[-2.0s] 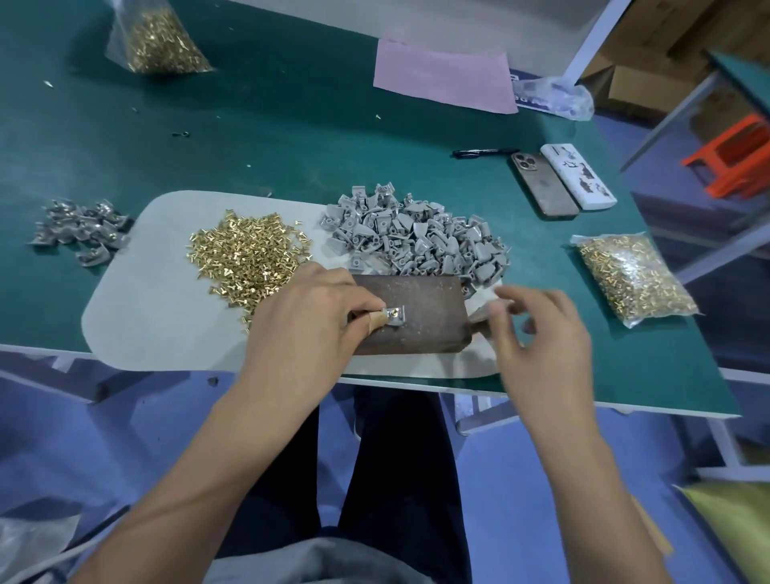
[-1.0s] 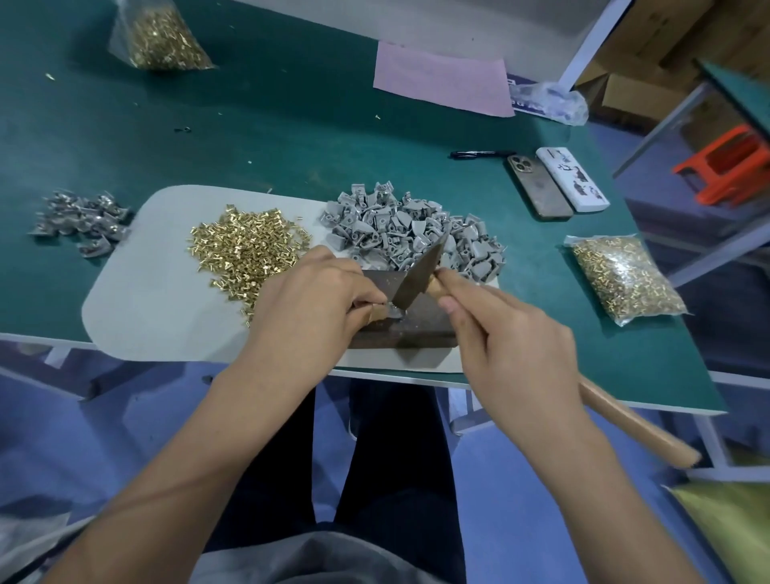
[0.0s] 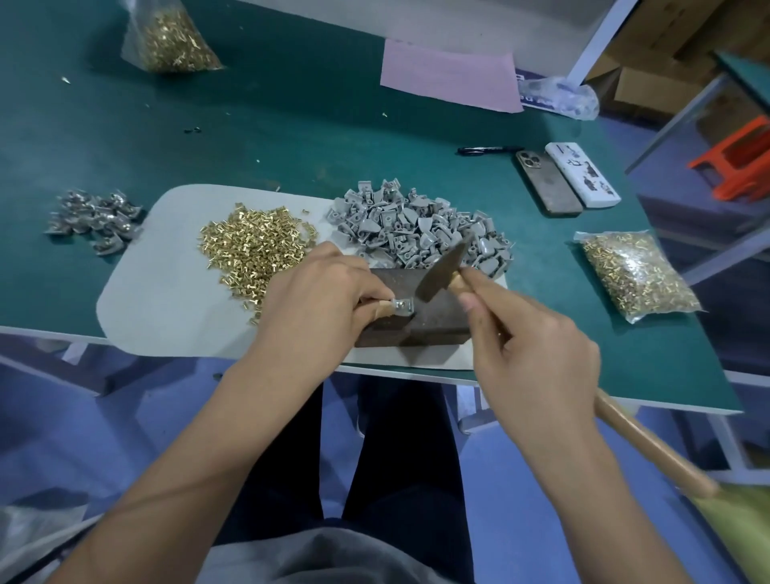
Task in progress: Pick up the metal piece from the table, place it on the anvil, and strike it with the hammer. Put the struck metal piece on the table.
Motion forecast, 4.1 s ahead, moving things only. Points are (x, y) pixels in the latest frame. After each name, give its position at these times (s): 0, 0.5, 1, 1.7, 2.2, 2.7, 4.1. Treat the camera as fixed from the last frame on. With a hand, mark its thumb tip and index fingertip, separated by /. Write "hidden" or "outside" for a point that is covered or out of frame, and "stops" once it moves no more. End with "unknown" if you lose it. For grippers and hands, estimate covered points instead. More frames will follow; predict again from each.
wooden-handled hammer: (444, 272) (501, 311) (510, 313) stops
small grey metal piece: (403, 307) (402, 305) (276, 285) (110, 260) (107, 249) stops
left hand: (397, 304)/(392, 296) (393, 301)/(392, 298) (264, 289)/(265, 284) (89, 288)/(81, 283) (221, 303)/(212, 271) (240, 271)/(244, 274) (357, 252)/(381, 249)
right hand: (478, 295)/(464, 267) (509, 349)/(507, 319) (285, 283)/(280, 278) (110, 246)/(112, 252) (228, 209)/(223, 216) (305, 255)/(298, 258) (412, 273)/(408, 273)

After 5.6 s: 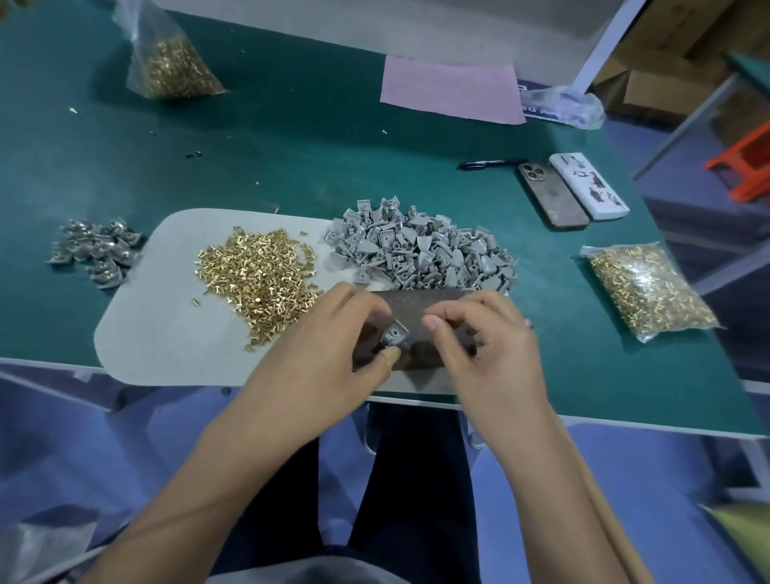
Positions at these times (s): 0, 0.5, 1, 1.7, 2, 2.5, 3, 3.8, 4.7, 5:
wooden-handled hammer: (527, 325) (527, 325) (527, 325) (505, 333) (534, 309) (467, 294) (476, 286) (499, 317) stops
small grey metal piece: (393, 335) (389, 331) (391, 329) (414, 331) (415, 330) (415, 333) (415, 332) (409, 334) (132, 325) (102, 283)
left hand: (398, 353)/(393, 320) (383, 333)/(388, 329) (386, 331)/(386, 323) (406, 327)/(404, 322) (405, 325)/(402, 321) (405, 326)/(404, 319) (409, 327)/(407, 316) (391, 338)/(393, 335) (111, 332)/(114, 326) (88, 284)/(93, 281)
right hand: (431, 316)/(427, 319) (402, 328)/(405, 327) (411, 323)/(407, 332) (510, 363)/(520, 351) (546, 337)/(530, 340) (484, 321)/(472, 296) (487, 319)/(472, 292) (527, 363)/(516, 329) (139, 326)/(134, 310) (105, 280)/(102, 275)

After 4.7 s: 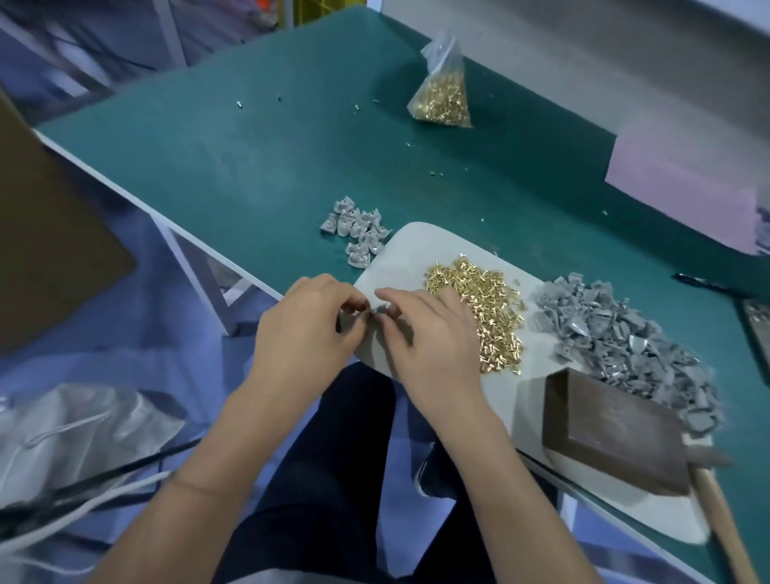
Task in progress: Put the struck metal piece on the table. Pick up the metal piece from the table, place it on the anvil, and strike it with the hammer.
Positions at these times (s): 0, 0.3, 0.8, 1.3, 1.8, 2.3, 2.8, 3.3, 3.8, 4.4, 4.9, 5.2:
small grey metal piece: (375, 309) (358, 262) (360, 253) stops
small grey metal piece: hidden hidden hidden hidden hidden (559, 320) (547, 318) (547, 326) (629, 414) (614, 433) stops
left hand: (362, 309)/(364, 304) (353, 260)/(353, 258) (440, 330)/(425, 310) (456, 352)/(453, 354) (553, 377)/(554, 393) (560, 323)/(559, 310) (549, 326)/(551, 307) (547, 334)/(546, 329) (627, 434)/(632, 408) (607, 436)/(614, 425) (611, 434)/(618, 428) (623, 438)/(624, 429)
right hand: (384, 313)/(382, 298) (366, 262)/(360, 256) (450, 269)/(440, 267) (523, 359)/(515, 351) (552, 394)/(558, 378) (635, 400)/(637, 400) (638, 397)/(636, 399) (637, 398)/(636, 399) (702, 426)/(707, 426) (628, 433)/(624, 431) stops

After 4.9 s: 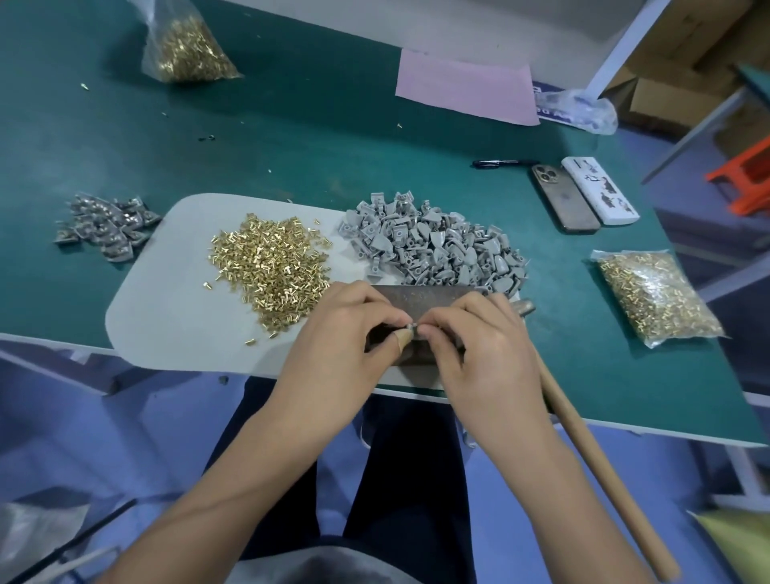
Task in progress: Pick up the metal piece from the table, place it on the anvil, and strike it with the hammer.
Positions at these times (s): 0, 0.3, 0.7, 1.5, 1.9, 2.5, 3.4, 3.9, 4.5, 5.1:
wooden-handled hammer: (521, 309) (521, 309) (521, 309) (521, 309) (521, 309) (521, 309) (551, 293) (475, 292) (458, 309) (471, 300)
small grey metal piece: (411, 330) (414, 332) (416, 331) (412, 331) (411, 330) (413, 332) (431, 334) stops
right hand: (428, 323)/(424, 329) (430, 323)/(425, 326) (431, 322)/(420, 321) (419, 328)/(419, 327) (421, 326)/(422, 333) (425, 328)/(412, 331) (569, 340)/(556, 359) (513, 342)/(505, 309) (494, 354)/(486, 323) (496, 343)/(489, 340)

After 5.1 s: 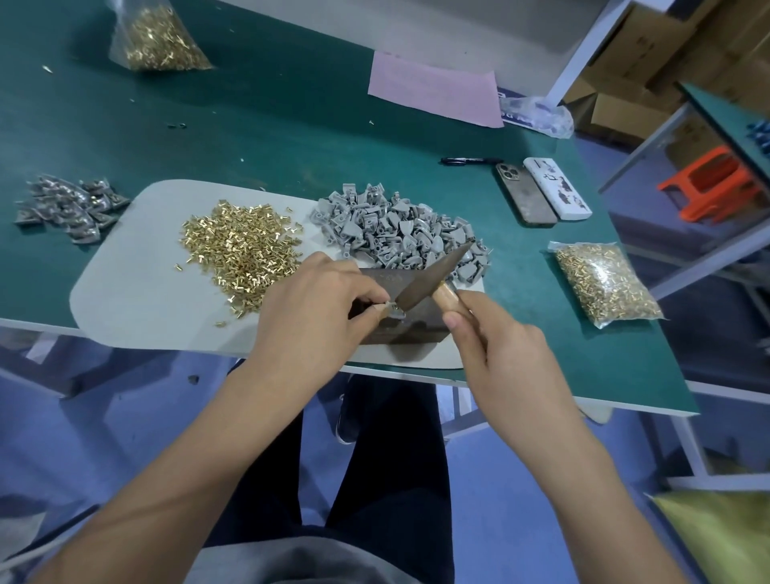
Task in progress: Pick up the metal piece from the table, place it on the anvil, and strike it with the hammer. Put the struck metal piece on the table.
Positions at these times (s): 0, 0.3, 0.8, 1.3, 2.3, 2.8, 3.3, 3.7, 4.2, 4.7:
wooden-handled hammer: (434, 278) (449, 268) (438, 277) (452, 271) (481, 305) stops
small grey metal piece: (395, 311) (395, 309) (397, 310) (398, 309) (396, 307) (181, 261) (51, 257) stops
small grey metal piece: hidden hidden hidden hidden hidden hidden hidden hidden (345, 249) (383, 286)
left hand: (387, 304)/(386, 299) (389, 300)/(387, 296) (391, 300)/(386, 296) (391, 299)/(390, 293) (385, 302)/(383, 301) (166, 265)/(158, 265) (33, 247)/(1, 244) (233, 256)/(234, 244) (347, 252)/(364, 238) (374, 286)/(380, 280)
right hand: (456, 315)/(451, 315) (477, 306)/(474, 263) (458, 314)/(452, 276) (466, 315)/(450, 282) (502, 351)/(494, 310) (368, 299)/(363, 292) (227, 317)/(227, 311) (286, 282)/(281, 277) (425, 271)/(420, 263) (422, 282)/(420, 274)

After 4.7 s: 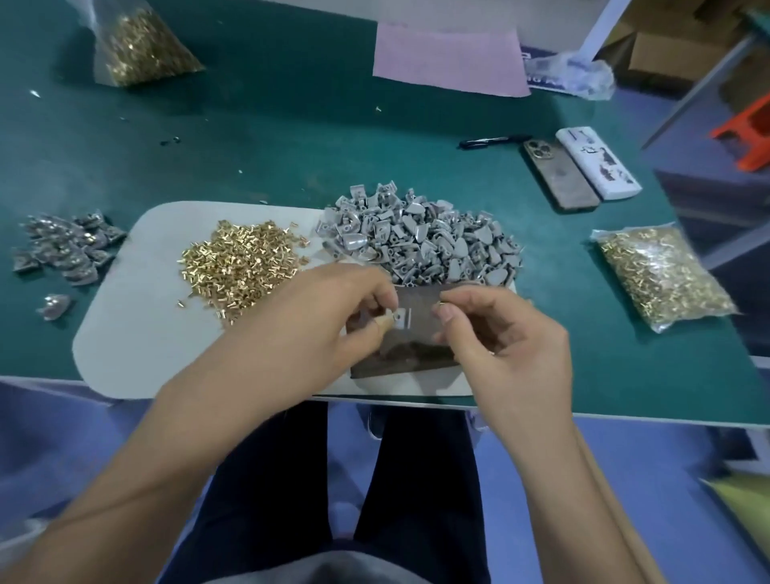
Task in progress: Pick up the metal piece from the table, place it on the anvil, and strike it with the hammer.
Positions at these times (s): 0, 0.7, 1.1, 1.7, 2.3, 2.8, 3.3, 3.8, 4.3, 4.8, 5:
wooden-handled hammer: (611, 506) (611, 506) (611, 506) (611, 506) (611, 506) (556, 297) (476, 306) (426, 342) (413, 352) (473, 304) (599, 253)
small grey metal piece: (399, 318) (396, 332) (396, 334) (396, 332) (407, 332) (418, 333) (418, 333) (417, 335) (414, 338) (419, 332) (418, 333)
left hand: (389, 318)/(396, 310) (391, 335)/(394, 323) (397, 335)/(393, 327) (392, 336)/(393, 328) (393, 333)/(395, 333) (401, 332)/(403, 331) stops
right hand: (444, 307)/(441, 302) (414, 335)/(414, 348) (411, 334)/(405, 347) (409, 330)/(406, 333) (458, 317)/(457, 310) (560, 319)/(552, 357) (504, 320)/(487, 284) (474, 334)/(469, 304) (452, 351)/(453, 316) (505, 306)/(487, 292) (610, 276)/(565, 287)

